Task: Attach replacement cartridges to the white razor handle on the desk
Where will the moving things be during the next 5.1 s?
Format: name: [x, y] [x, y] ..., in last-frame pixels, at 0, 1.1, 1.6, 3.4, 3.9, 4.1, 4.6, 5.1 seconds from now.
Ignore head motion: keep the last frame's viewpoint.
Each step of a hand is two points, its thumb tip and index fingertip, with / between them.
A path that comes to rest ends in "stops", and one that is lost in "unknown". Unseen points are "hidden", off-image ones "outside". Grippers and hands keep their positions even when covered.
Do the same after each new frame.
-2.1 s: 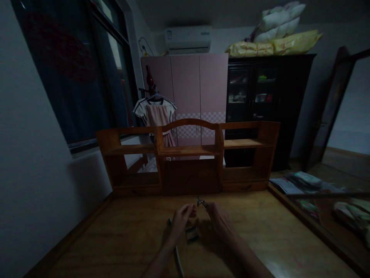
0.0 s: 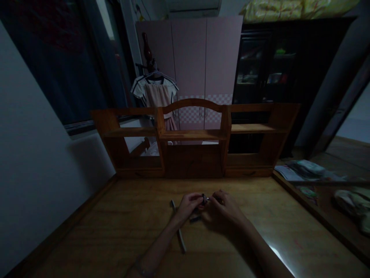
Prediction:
black and silver razor handle: [214, 200] [214, 199] [215, 199] [227, 188] [225, 185] [225, 186] [221, 187] [221, 185]
white toothbrush: [179, 229] [179, 229] [179, 229] [179, 229] [179, 229] [179, 227] [181, 182] [190, 188]
dark razor cartridge: [203, 198] [204, 198] [203, 198] hidden [193, 211] stops
right hand: [212, 197]/[213, 203] [211, 198]/[214, 205] [211, 197]/[214, 203] [225, 186]/[223, 192] [224, 189]/[222, 187] [225, 190]/[222, 186] [222, 191]/[220, 189] [221, 189]/[218, 187]

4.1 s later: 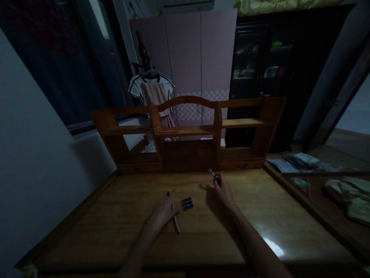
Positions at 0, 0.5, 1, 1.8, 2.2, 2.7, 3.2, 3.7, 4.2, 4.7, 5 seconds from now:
black and silver razor handle: [216, 177] [213, 177] [212, 176] [211, 179] [210, 177] [210, 178] [210, 177] [209, 177] stops
white toothbrush: [174, 213] [175, 174] [183, 179] [190, 182] stops
left hand: [177, 208]/[175, 191] [176, 176]/[178, 176] [185, 180]/[187, 177] [190, 185]/[192, 177] [189, 184]/[192, 178] [190, 185]/[192, 180] [190, 184]/[192, 180] [189, 184]/[191, 180] [189, 184]/[191, 182] [189, 183]/[192, 184] [189, 184]/[193, 185]
right hand: [216, 180]/[214, 177] [213, 181]/[211, 180] [211, 179]/[209, 177] [210, 181]/[210, 182] [211, 181]/[210, 182] [211, 181]/[210, 183] [210, 181]/[209, 183] [209, 181]/[207, 180] stops

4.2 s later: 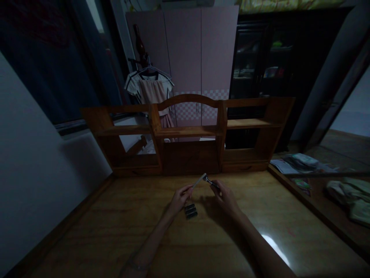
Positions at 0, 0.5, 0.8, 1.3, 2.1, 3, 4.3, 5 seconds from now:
right hand: [214, 187]/[211, 185] [215, 187]/[211, 185] [214, 187]/[210, 185] [214, 188]/[210, 184] [214, 187]/[213, 190] stops

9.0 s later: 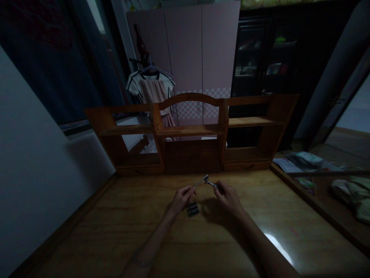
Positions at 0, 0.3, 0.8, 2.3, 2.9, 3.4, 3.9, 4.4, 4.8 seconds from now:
black and silver razor handle: [215, 185] [215, 184] [219, 179] [220, 183] [218, 184] stops
right hand: [215, 188]/[216, 191] [217, 186]/[217, 189] [222, 181]/[220, 185] [222, 182]/[219, 189] [218, 182]/[214, 186] [216, 183]/[213, 188] stops

